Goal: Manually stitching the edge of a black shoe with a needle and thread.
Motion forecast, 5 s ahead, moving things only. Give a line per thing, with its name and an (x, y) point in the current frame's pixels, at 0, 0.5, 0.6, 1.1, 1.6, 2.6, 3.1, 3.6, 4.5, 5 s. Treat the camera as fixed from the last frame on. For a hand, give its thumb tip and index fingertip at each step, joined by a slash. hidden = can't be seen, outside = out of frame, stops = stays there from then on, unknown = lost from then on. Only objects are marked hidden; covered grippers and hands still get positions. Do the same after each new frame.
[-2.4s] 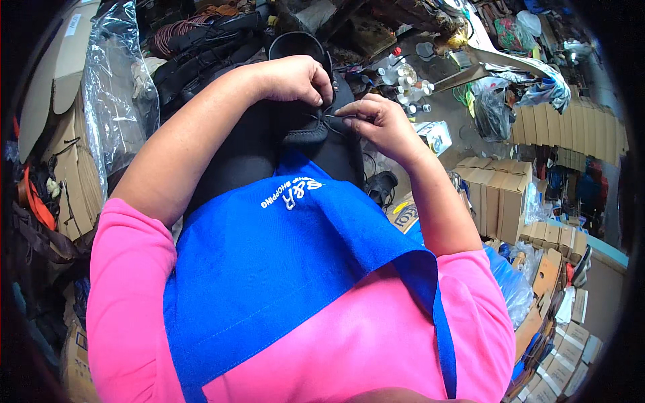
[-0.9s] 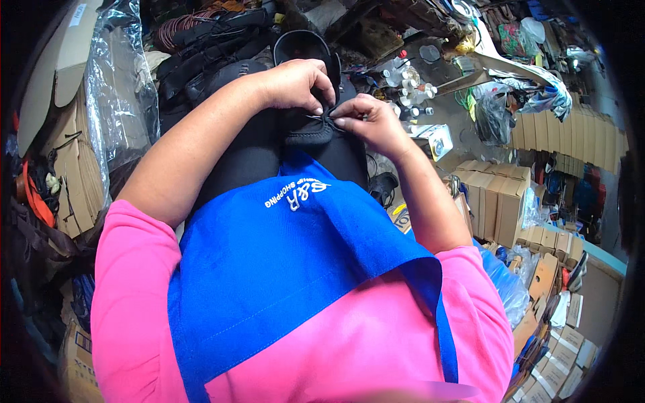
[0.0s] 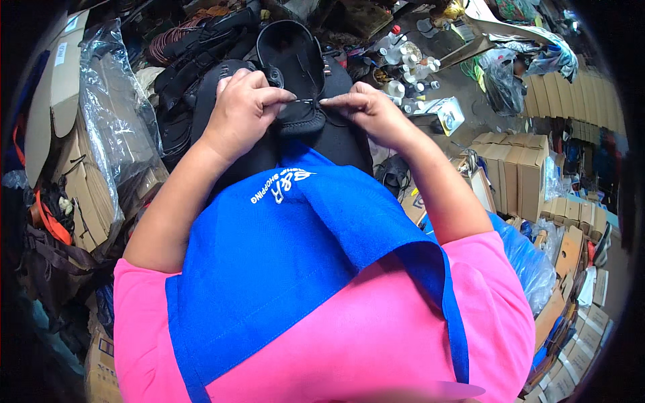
metal sewing needle: (319, 103) (320, 101) (320, 101) (319, 102) (322, 104) (319, 103) (329, 99) (336, 95) (371, 90) (356, 93)
metal sewing needle: (303, 101) (305, 102) (306, 102) (308, 103) (302, 105) (301, 102) (299, 103) (262, 107) (196, 119) hidden
black stitching thread: (333, 118) (336, 121) (336, 121) (332, 116) (332, 118) (329, 115) (334, 113) (334, 107) (286, 103) (290, 103)
left hand: (276, 106)/(286, 97) (279, 106)/(293, 99) (280, 106)/(295, 99) (286, 109)/(299, 104) (293, 112)/(303, 103) (292, 90)/(291, 82) (280, 106)/(281, 99) (296, 103)/(297, 100) (182, 129)/(181, 125) (148, 105)/(155, 115)
right hand: (345, 116)/(324, 105) (340, 104)/(324, 100) (341, 105)/(324, 100) (342, 110)/(324, 101) (334, 114)/(322, 98) (321, 105)/(326, 104) (338, 107)/(340, 99) (353, 82)/(355, 76) (377, 98)/(377, 94) (387, 53)/(383, 57)

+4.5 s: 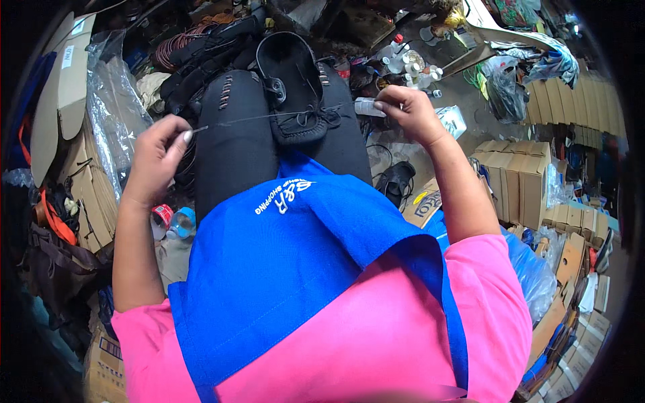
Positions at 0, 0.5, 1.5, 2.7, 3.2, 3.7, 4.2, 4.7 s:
metal sewing needle: (371, 101) (357, 104) (325, 112) (314, 115) (369, 95) hidden hidden hidden
metal sewing needle: (200, 129) hidden hidden hidden (225, 145) hidden hidden hidden
black stitching thread: (287, 114) (291, 114) (330, 117) hidden (301, 115) (290, 109) (271, 105) (266, 105)
left hand: (186, 138)/(185, 135) (153, 114)/(160, 124) (308, 111)/(310, 100) (294, 109)/(305, 90) (212, 152)/(210, 155) (195, 57)/(193, 88) (295, 157)/(294, 123) (290, 146)/(296, 126)
right hand: (377, 109)/(378, 105) (387, 64)/(383, 67) (334, 111)/(326, 105) (321, 115)/(315, 110) (384, 89)/(371, 93) (349, 131)/(363, 135) (313, 104)/(316, 74) (314, 114)/(331, 99)

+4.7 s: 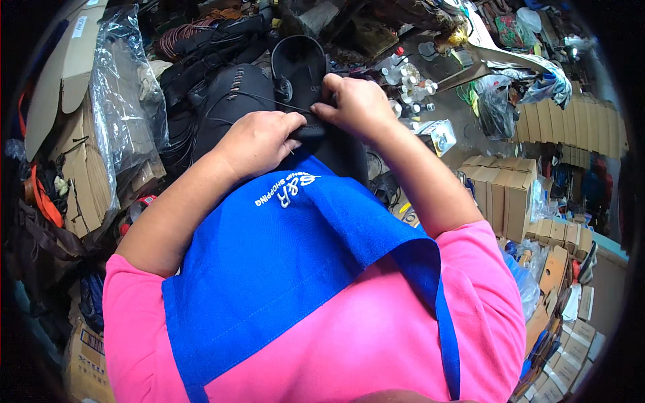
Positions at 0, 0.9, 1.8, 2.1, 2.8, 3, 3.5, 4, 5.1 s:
black stitching thread: (272, 102) (334, 123) (322, 115) (328, 118) (331, 122) (330, 121) (330, 120) (322, 119) (330, 119)
left hand: (292, 144)/(300, 125) (313, 102)/(318, 93) (316, 104)/(327, 100) (314, 105)/(327, 100) (311, 110)/(330, 100) (310, 110)/(328, 99) (324, 105)/(332, 100) (313, 107)/(327, 99) (285, 111)/(297, 105)
right hand: (318, 115)/(335, 103) (351, 122)/(342, 113) (348, 114)/(337, 105) (347, 114)/(339, 106) (346, 118)/(340, 112) (340, 116)/(333, 110) (343, 118)/(337, 111) (337, 119)/(335, 110) (342, 116)/(328, 112)

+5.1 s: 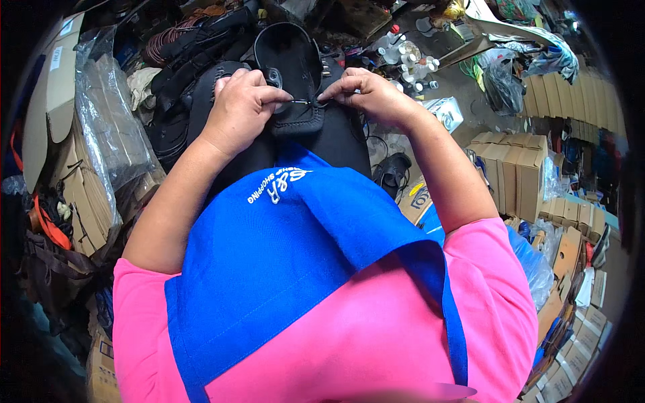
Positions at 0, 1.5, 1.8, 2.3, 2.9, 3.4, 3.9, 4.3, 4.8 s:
metal sewing needle: (317, 101) (321, 102) (319, 99) (316, 98) (322, 96) (334, 93) (347, 78) (359, 65) (374, 50)
metal sewing needle: (300, 102) (298, 103) (302, 101) (298, 98) (296, 102) (298, 103) (300, 103) (297, 103) (223, 103)
black stitching thread: (324, 108) (320, 109) (318, 108) (310, 99) (340, 113) (334, 107) (331, 93) (311, 99) (313, 93)
left hand: (274, 104)/(286, 97) (285, 112)/(291, 104) (297, 108)/(295, 97) (289, 82)/(289, 75) (277, 107)/(278, 101) (291, 103)/(292, 96) (287, 109)/(288, 102) (278, 110)/(277, 105) (201, 107)/(203, 104)
right hand: (336, 103)/(320, 100) (332, 110)/(321, 95) (324, 109)/(316, 97) (318, 101)/(322, 100) (332, 95)/(339, 95) (341, 135)/(353, 125) (349, 74)/(354, 65) (339, 99)/(330, 95) (390, 48)/(384, 46)

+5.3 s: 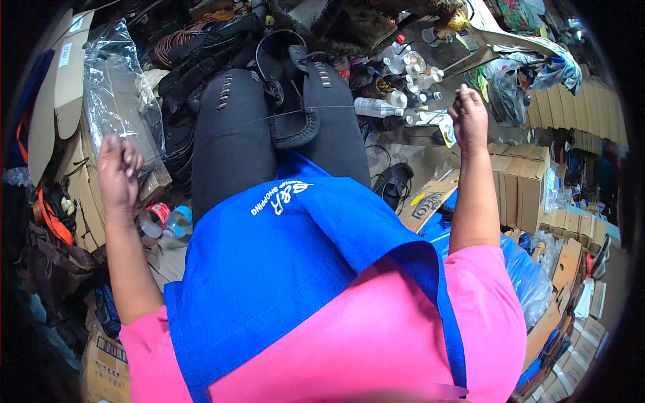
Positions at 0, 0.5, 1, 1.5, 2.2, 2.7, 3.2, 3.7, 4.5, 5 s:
metal sewing needle: (460, 95) (319, 103) (319, 109) (317, 112) (310, 114) (383, 75) hidden hidden hidden (329, 131)
black stitching thread: (304, 110) (331, 111) (324, 114) hidden hidden (325, 103) (321, 112) (322, 114) (251, 102) (252, 102)
left hand: (126, 136)/(127, 139) (305, 108)/(305, 93) (306, 110)/(307, 102) (297, 119)/(315, 109) (300, 99)/(301, 80) (279, 122)/(283, 110) (228, 52)/(234, 77) (170, 112)/(171, 80) (286, 155)/(297, 127) (319, 113)/(315, 96)
right hand: (463, 87)/(459, 89) (335, 98)/(328, 94) (331, 113)/(323, 106) (341, 117)/(327, 114) (317, 119)/(316, 108) (414, 68)/(390, 66) (339, 123)/(355, 123) (396, 103)/(387, 85) (324, 86)/(352, 59) (338, 141)/(357, 138)

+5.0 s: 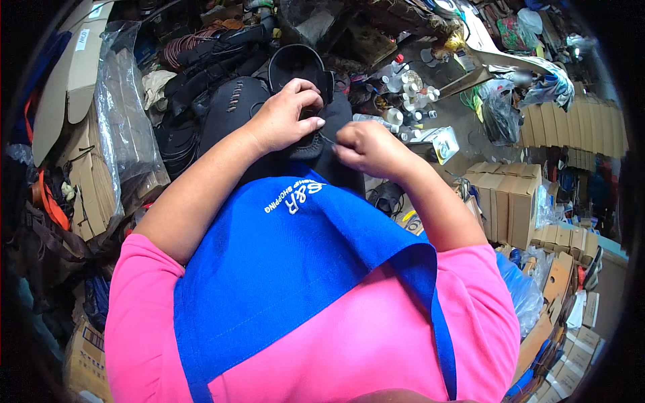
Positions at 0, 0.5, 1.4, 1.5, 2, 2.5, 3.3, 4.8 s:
metal sewing needle: (329, 141) (328, 119) (330, 125) (330, 124) (330, 124) (323, 122) (327, 120) hidden
black stitching thread: (257, 108) (328, 134) (332, 136) (332, 135) (332, 133) (316, 130) (327, 132) (299, 126)
left hand: (319, 123)/(316, 107) (308, 120)/(312, 112) (315, 120)/(323, 117) (315, 121)/(323, 116) (314, 121)/(324, 116) (314, 121)/(323, 114) (307, 127)/(323, 115) (235, 65)/(224, 93)
right hand: (337, 150)/(354, 149) (351, 132)/(337, 120) (354, 133)/(343, 125) (354, 132)/(342, 125) (348, 127)/(337, 121) (343, 127)/(331, 123) (342, 129)/(331, 122) (342, 150)/(358, 156)

